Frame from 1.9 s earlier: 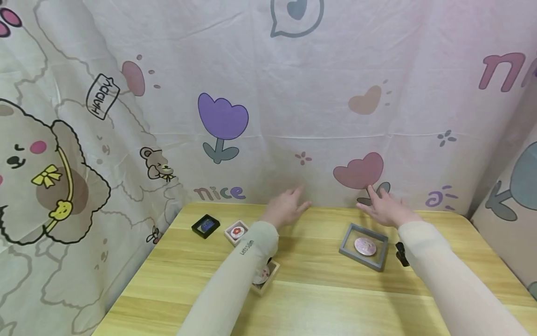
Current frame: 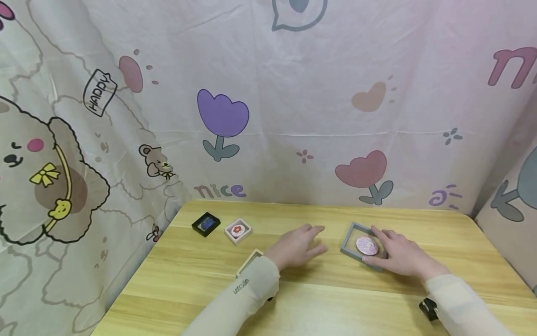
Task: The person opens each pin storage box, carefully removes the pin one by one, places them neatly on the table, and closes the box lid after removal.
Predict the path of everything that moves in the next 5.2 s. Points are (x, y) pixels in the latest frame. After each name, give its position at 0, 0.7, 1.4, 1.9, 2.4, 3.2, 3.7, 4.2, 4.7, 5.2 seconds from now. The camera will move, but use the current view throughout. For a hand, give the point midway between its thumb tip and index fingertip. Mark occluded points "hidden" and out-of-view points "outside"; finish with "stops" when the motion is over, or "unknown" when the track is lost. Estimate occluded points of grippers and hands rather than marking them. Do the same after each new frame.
grey square pin box with clear film windows: (366, 246) (364, 249) (359, 257) (356, 262) (350, 267) (343, 266) (337, 267) (329, 270) (327, 272) (326, 274)
round pink pin badge: (368, 245) (366, 250) (362, 257) (359, 263) (354, 268) (346, 267) (339, 268) (331, 270) (329, 272) (327, 274)
left hand: (323, 240) (326, 251) (326, 260) (325, 265) (323, 271) (317, 269) (312, 267) (307, 266) (306, 270) (306, 274)
right hand: (366, 245) (366, 253) (362, 261) (359, 269) (354, 271) (346, 270) (339, 272) (330, 273) (328, 275) (327, 277)

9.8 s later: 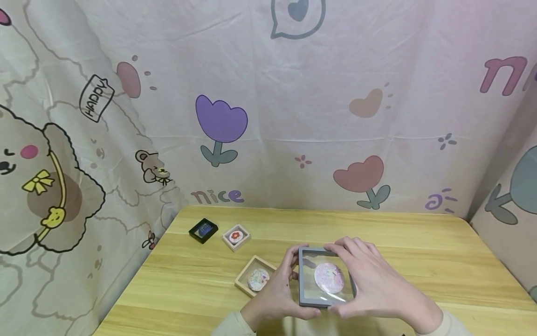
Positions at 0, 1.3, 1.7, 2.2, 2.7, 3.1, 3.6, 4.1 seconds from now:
grey square pin box with clear film windows: (327, 278) (324, 272) (324, 271) (325, 270) (326, 268) stops
right hand: (323, 281) (321, 272) (320, 261) (331, 240) (346, 223) (346, 217) (347, 219) (351, 217)

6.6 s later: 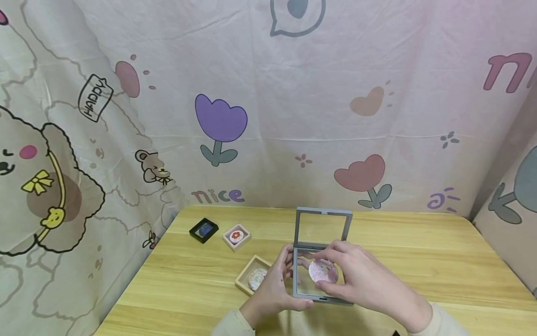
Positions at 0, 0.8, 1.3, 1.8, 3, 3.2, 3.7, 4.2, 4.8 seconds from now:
grey square pin box with clear film windows: (322, 259) (320, 257) (306, 248) (302, 246) stops
round pink pin badge: (323, 272) (331, 265) (348, 254) (365, 252) (374, 261) (373, 262) (370, 270) (369, 280) (369, 283)
left hand: (305, 276) (304, 274) (291, 264) (287, 261) stops
right hand: (312, 276) (321, 269) (339, 257) (357, 255) (366, 265) (365, 267) (361, 275) (359, 284) (359, 286)

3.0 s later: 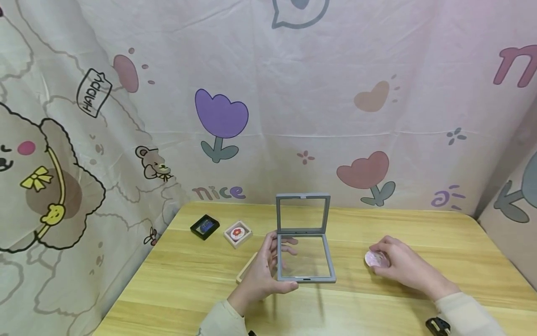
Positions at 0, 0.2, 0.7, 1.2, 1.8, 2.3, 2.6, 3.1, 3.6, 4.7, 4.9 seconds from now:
grey square pin box with clear film windows: (304, 245) (304, 245) (304, 244) (304, 244) (304, 244) (306, 246) (308, 249) (317, 257) (319, 260) (317, 264) (317, 265)
round pink pin badge: (377, 259) (376, 261) (373, 269) (371, 279) (371, 282) stops
left hand: (289, 259) (288, 259) (288, 259) (288, 259) (288, 259) (290, 261) (293, 263) (300, 272) (302, 275) (299, 271) (299, 270)
right hand: (369, 263) (368, 265) (363, 274) (361, 282) (361, 284) (355, 265) (349, 245) (343, 226) (339, 226) (339, 237) (337, 239)

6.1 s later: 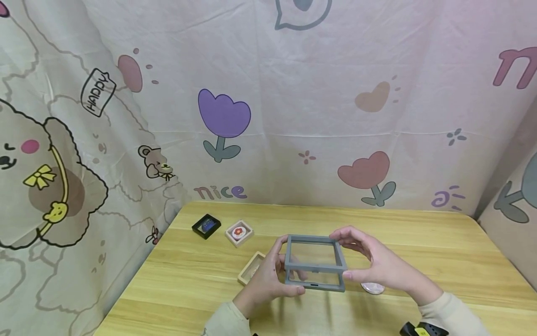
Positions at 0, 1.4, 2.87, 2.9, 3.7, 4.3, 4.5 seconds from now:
grey square pin box with clear film windows: (315, 262) (315, 261) (318, 244) stops
right hand: (333, 257) (332, 269) (339, 251) stops

